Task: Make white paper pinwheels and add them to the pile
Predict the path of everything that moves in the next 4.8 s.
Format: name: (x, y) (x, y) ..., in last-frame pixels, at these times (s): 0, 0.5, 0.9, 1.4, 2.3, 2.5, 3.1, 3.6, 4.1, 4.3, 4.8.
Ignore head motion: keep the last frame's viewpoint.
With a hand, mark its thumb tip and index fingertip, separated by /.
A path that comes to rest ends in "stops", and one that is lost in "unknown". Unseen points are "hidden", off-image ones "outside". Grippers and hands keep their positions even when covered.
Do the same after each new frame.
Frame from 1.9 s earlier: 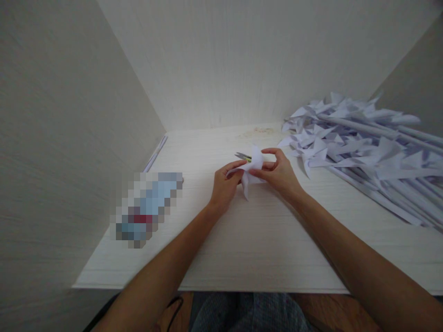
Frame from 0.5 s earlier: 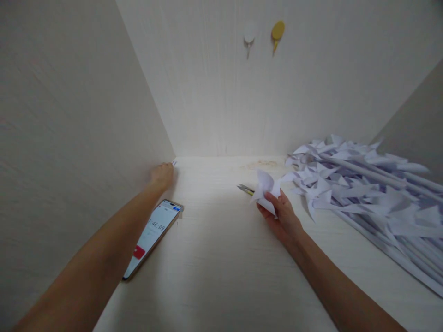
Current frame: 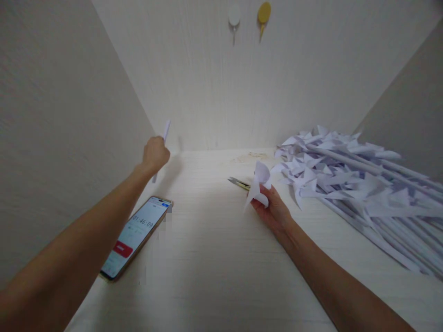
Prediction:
white paper pinwheel head: (258, 185) (271, 188) (267, 190) (257, 185) (251, 184) (251, 185) (223, 172) (200, 168) (313, 148) (316, 147) hidden
rolled white paper stick: (161, 151) (227, 239) (226, 243) (225, 243) (224, 245) (225, 247) (217, 233) (223, 208) (390, 184) (392, 185) hidden
left hand: (169, 151)/(168, 148) (244, 212)/(248, 207) (246, 216)/(252, 217) (244, 215)/(251, 211) (244, 217)/(241, 226) (245, 217)/(244, 223) (230, 201)/(230, 197) (223, 193)/(217, 188) (227, 200)/(222, 194) (227, 201)/(223, 196) (229, 202)/(225, 198)
right hand: (256, 185)/(258, 174) (267, 184)/(268, 182) (262, 186)/(265, 182) (255, 187)/(260, 180) (252, 187)/(258, 185) (253, 187)/(258, 186) (252, 187)/(256, 192) (225, 214)/(242, 210) (376, 185)/(381, 187) (385, 191)/(385, 192) (375, 194)/(382, 192)

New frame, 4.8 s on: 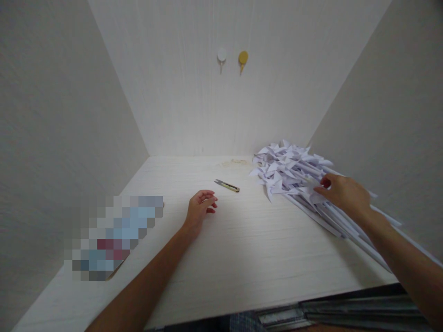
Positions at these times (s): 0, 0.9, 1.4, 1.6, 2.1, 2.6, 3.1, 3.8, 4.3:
yellow and black utility knife: (227, 185) (227, 185) (221, 166) (217, 160) (215, 163) stops
left hand: (218, 197)/(214, 195) (225, 204)/(218, 216) (225, 203)/(219, 215) (224, 203)/(219, 214) (224, 202)/(219, 213) (224, 202)/(219, 213) (226, 206)/(220, 217) (115, 273)/(87, 248) (119, 272)/(103, 246)
right hand: (317, 188)/(321, 187) (229, 187)/(233, 184) (223, 168)/(226, 169) (218, 161)/(221, 162) (216, 163)/(220, 163) (216, 162)/(220, 169) (230, 210)/(235, 219) stops

